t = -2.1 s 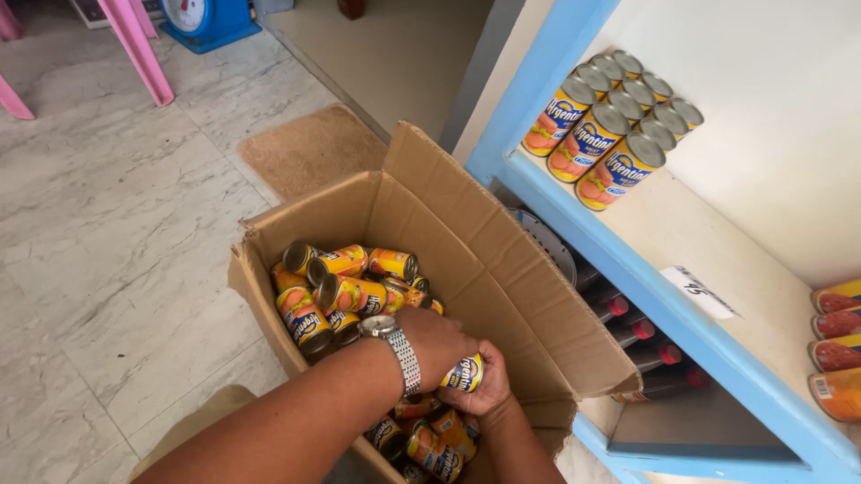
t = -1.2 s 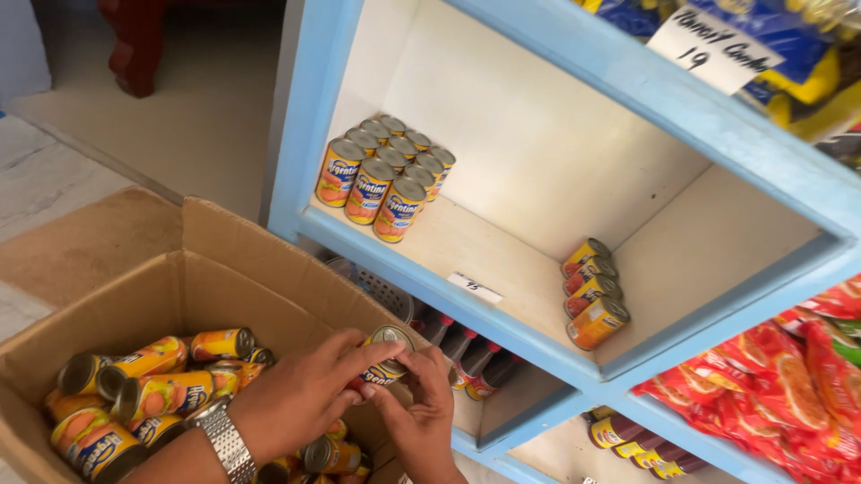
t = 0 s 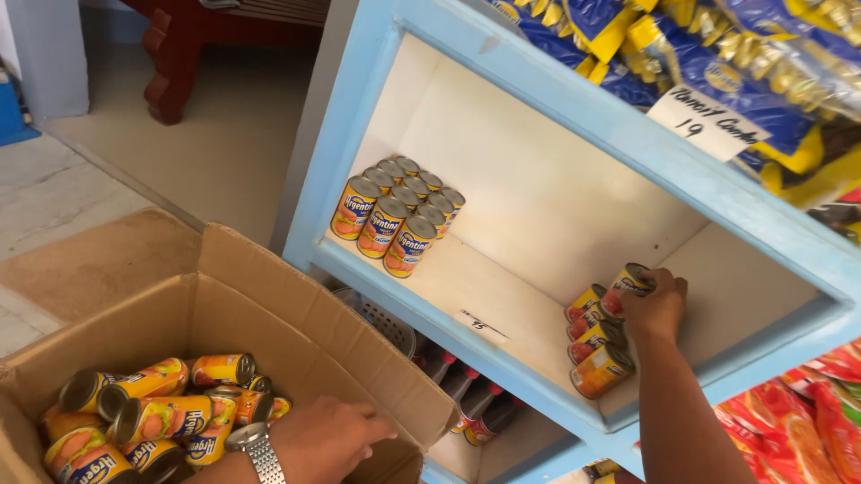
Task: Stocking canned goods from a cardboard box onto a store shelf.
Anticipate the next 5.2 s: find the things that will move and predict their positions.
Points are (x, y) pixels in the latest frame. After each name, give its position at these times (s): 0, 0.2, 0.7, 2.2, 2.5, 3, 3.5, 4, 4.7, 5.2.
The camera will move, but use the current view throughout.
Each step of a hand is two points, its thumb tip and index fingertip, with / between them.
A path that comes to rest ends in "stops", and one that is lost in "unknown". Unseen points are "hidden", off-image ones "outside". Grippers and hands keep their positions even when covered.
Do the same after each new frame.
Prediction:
yellow Argentina meat loaf can: hidden hidden hidden (335, 440) (366, 410) (370, 416) (350, 428) (353, 449) (396, 420) (411, 375)
left hand: (363, 455)/(384, 438) (352, 459)/(369, 444) (342, 442)/(352, 439) (293, 415)/(305, 396) (296, 414)/(316, 396) (331, 429)/(339, 382) (350, 437)/(357, 381) (341, 463)/(380, 418) (365, 462)/(402, 412) (383, 431)/(417, 375)
right hand: (624, 292)/(643, 276) (621, 290)/(640, 273) (626, 293)/(641, 277) (323, 460)/(339, 436) (392, 422)/(391, 400) (399, 449)/(385, 411) (333, 477)/(358, 464) (344, 482)/(370, 403) (375, 448)/(414, 414) (390, 403)/(428, 375)

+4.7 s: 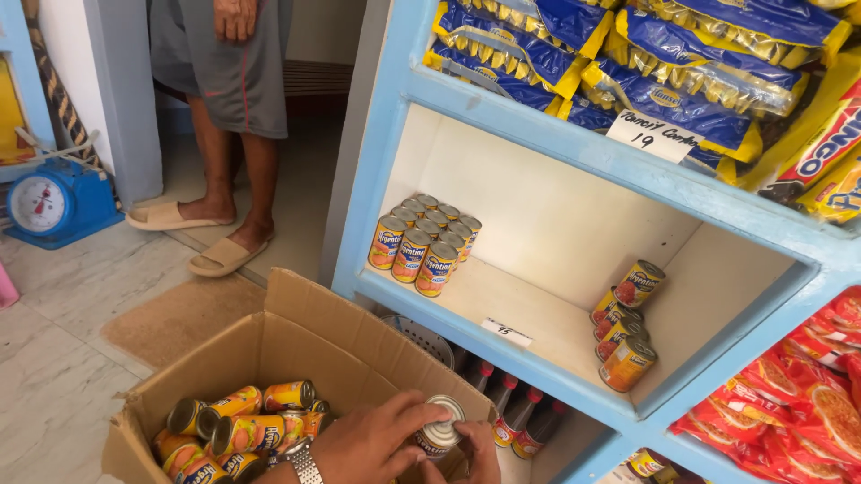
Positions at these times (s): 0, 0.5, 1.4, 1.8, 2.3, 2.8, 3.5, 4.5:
yellow Argentina meat loaf can: (437, 426) (453, 389) (467, 282) (470, 277) (467, 267) (468, 260) (482, 256) (482, 253)
left hand: (412, 460)/(440, 413) (427, 438)/(451, 384) (445, 333)/(454, 279) (440, 372)/(457, 331) (432, 368)/(448, 345) (433, 363)/(450, 341) (440, 360)/(451, 349) (433, 367)/(449, 350)
right hand: (422, 459)/(454, 424) (432, 417)/(464, 387) (453, 298)/(466, 280) (466, 295)/(487, 265) (470, 282)/(494, 254) (471, 278)/(494, 252) (485, 273)/(509, 249) (486, 265)/(506, 235)

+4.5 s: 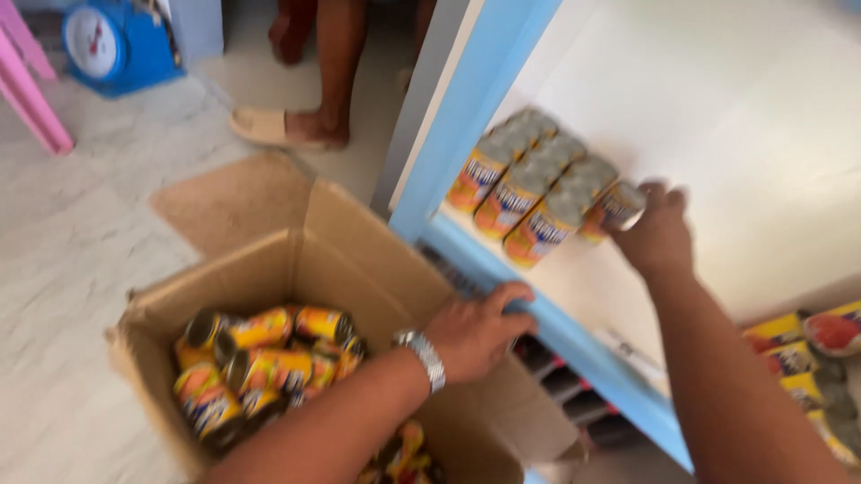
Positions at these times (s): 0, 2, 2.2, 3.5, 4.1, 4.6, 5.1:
yellow Argentina meat loaf can: (612, 212) (633, 192) stops
yellow Argentina meat loaf can: hidden (380, 441) (438, 398) (495, 416) (499, 411) (585, 331) (614, 252)
left hand: (501, 348)/(528, 334) (414, 404)/(432, 387) (412, 393)/(435, 374) (488, 414)/(507, 359) (492, 436)/(520, 370) (562, 361)/(599, 314) (584, 275)/(623, 243)
right hand: (602, 223)/(647, 188) (403, 455)/(412, 433) (461, 408)/(463, 391) (504, 444)/(524, 363) (492, 438)/(529, 368) (576, 368)/(604, 327) (607, 280)/(635, 252)

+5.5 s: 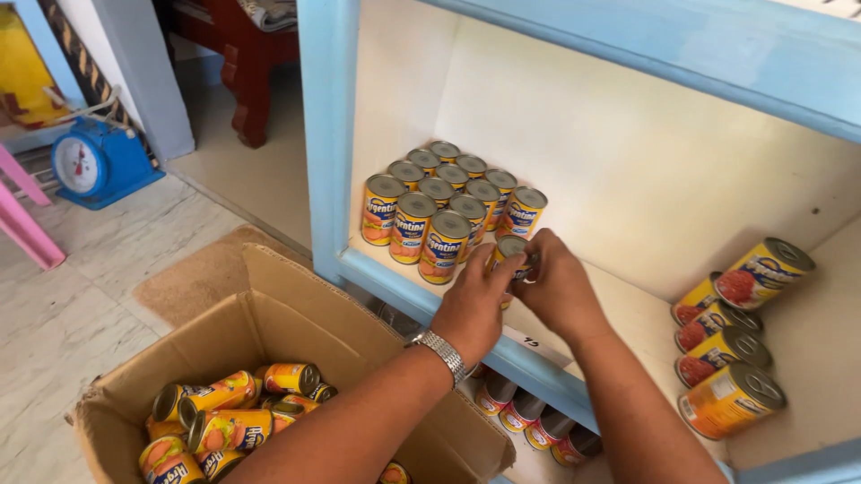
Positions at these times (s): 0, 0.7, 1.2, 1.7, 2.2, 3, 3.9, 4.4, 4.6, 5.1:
yellow Argentina meat loaf can: (507, 266) (505, 233) (508, 224) (482, 222) stops
yellow Argentina meat loaf can: hidden hidden hidden hidden outside outside (403, 421) (393, 438) (389, 434) (384, 451)
left hand: (493, 298)/(518, 256) (498, 302)/(513, 268) (500, 304)/(507, 295) (371, 372)/(390, 357) (310, 397)/(327, 388) (305, 405)/(323, 398) (383, 441)/(410, 366) (394, 471)/(430, 396) (396, 469)/(421, 392) (403, 446)/(425, 371)
right hand: (508, 283)/(528, 255) (507, 242)/(533, 222) (514, 232)/(537, 211) (453, 339)/(451, 339) outside/(385, 469) outside/(380, 470) (459, 431)/(446, 389) (435, 421)/(400, 451) (442, 428)/(439, 394) (399, 463)/(446, 387)

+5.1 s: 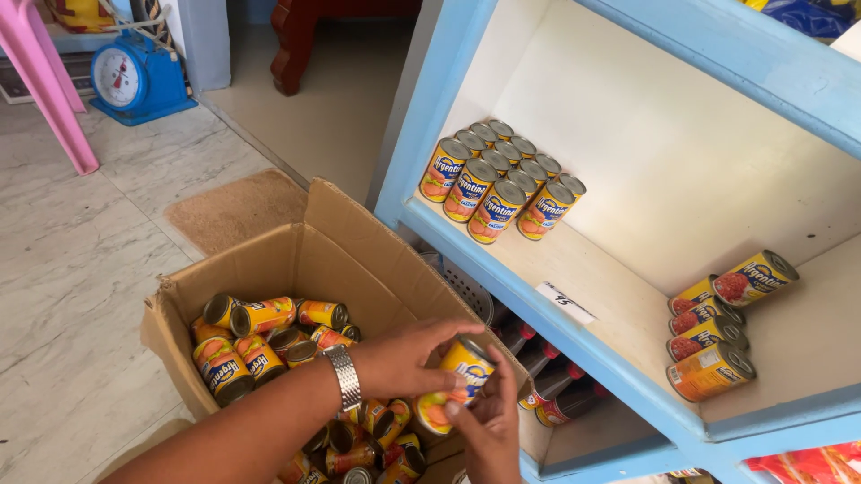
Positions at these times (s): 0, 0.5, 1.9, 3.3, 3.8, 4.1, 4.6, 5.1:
yellow Argentina meat loaf can: (452, 386) (459, 387) (531, 229) (527, 215) stops
yellow Argentina meat loaf can: hidden hidden hidden (354, 408) (379, 409) (444, 387) (487, 397) (470, 347)
left hand: (459, 387)/(478, 329) (452, 396)/(479, 343) (512, 288)/(539, 247) (394, 300)/(409, 292) (408, 320)/(421, 315) (415, 357)/(431, 340) (466, 398)/(491, 343) (462, 334)/(472, 288)
right hand: (446, 404)/(488, 347) (453, 401)/(492, 350) (534, 246)/(554, 234) (357, 434)/(363, 387) (385, 419)/(397, 389) (472, 388)/(471, 347) (527, 389)/(529, 348) (508, 383)/(514, 356)

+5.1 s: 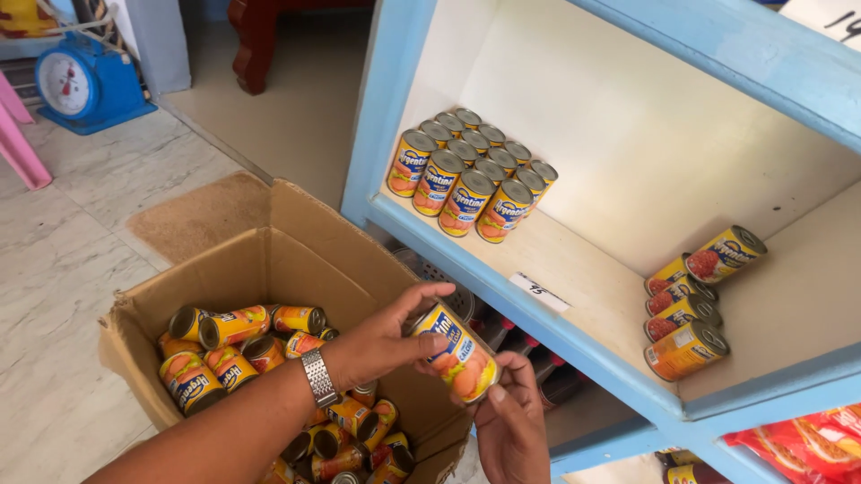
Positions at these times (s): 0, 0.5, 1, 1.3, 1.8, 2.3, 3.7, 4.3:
yellow Argentina meat loaf can: (453, 352) (454, 358) (460, 358) (456, 369) (461, 373) (511, 286) (495, 236) (493, 229)
left hand: (443, 341)/(453, 291) (444, 350)/(459, 299) (448, 359)/(467, 305) (452, 365)/(471, 317) (453, 378)/(479, 334) (480, 311)/(511, 282) (439, 343)/(470, 305) (424, 340)/(453, 319)
right hand: (493, 387)/(499, 358) (477, 409)/(483, 350) (454, 416)/(505, 336) (460, 425)/(495, 335) (460, 401)/(503, 333) (487, 315)/(520, 291) (488, 256)/(521, 215) (472, 267)/(485, 232)

